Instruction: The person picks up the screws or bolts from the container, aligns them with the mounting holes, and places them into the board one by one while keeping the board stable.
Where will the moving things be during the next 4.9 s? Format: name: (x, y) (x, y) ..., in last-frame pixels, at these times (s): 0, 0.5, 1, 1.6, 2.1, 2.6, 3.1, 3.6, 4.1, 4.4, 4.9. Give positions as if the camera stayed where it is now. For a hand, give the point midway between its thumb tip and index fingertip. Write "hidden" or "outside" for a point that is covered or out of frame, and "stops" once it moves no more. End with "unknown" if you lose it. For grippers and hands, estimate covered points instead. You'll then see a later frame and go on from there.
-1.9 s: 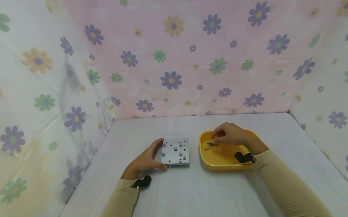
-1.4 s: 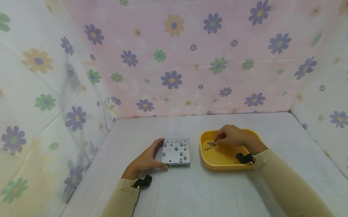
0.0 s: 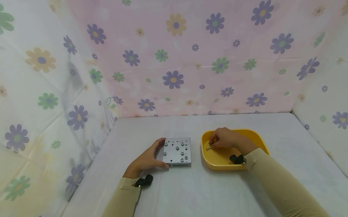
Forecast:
small silver screw: hidden hidden hidden (211, 145) (211, 144) (211, 141) (209, 139) (207, 139) (205, 140) (202, 139) (196, 141)
right hand: (207, 146) (207, 148) (208, 148) (208, 147) (208, 144) (208, 141) (205, 139) (203, 139) (200, 141) (198, 141) (193, 142)

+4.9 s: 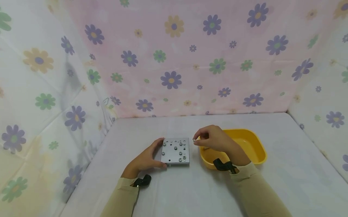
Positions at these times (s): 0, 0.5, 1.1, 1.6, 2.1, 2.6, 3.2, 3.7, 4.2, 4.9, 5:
small silver screw: (194, 141) (188, 145) (182, 148) (178, 151) (172, 152) (170, 155) (169, 157) stops
right hand: (191, 142) (185, 147) (179, 150) (174, 151) (169, 153) (166, 156) (165, 157) stops

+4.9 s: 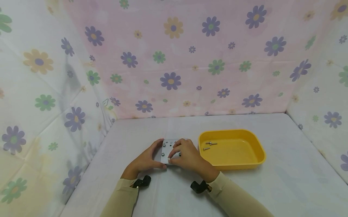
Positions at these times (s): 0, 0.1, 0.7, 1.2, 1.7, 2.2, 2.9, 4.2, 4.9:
right hand: (165, 160) (165, 160) (166, 161) (166, 161) (166, 161) (166, 161) (167, 158) (175, 149) (183, 145)

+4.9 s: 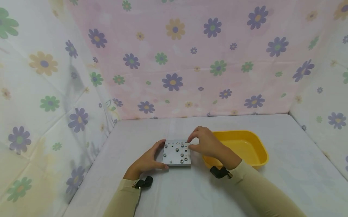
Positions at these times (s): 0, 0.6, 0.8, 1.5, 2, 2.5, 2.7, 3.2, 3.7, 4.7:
right hand: (184, 146) (192, 142) (194, 141) (202, 139) (206, 141) (209, 143) (209, 145) stops

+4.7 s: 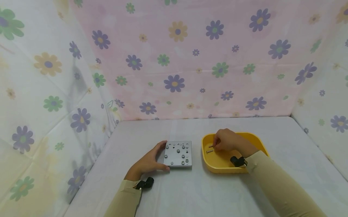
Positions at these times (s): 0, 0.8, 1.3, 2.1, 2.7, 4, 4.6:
small silver screw: (214, 147) (212, 144) (209, 142) (199, 139) (190, 140) (173, 145) (173, 146)
right hand: (211, 148) (209, 143) (205, 140) (195, 138) (186, 138) (169, 143) (171, 146)

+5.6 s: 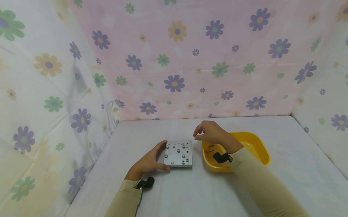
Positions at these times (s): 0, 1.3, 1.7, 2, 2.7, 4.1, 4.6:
small silver screw: (210, 151) (210, 151) (208, 152) (207, 151) (207, 148) (199, 138) (191, 139)
right hand: (191, 138) (206, 149) (205, 151) (204, 152) (204, 149) (195, 137) (187, 138)

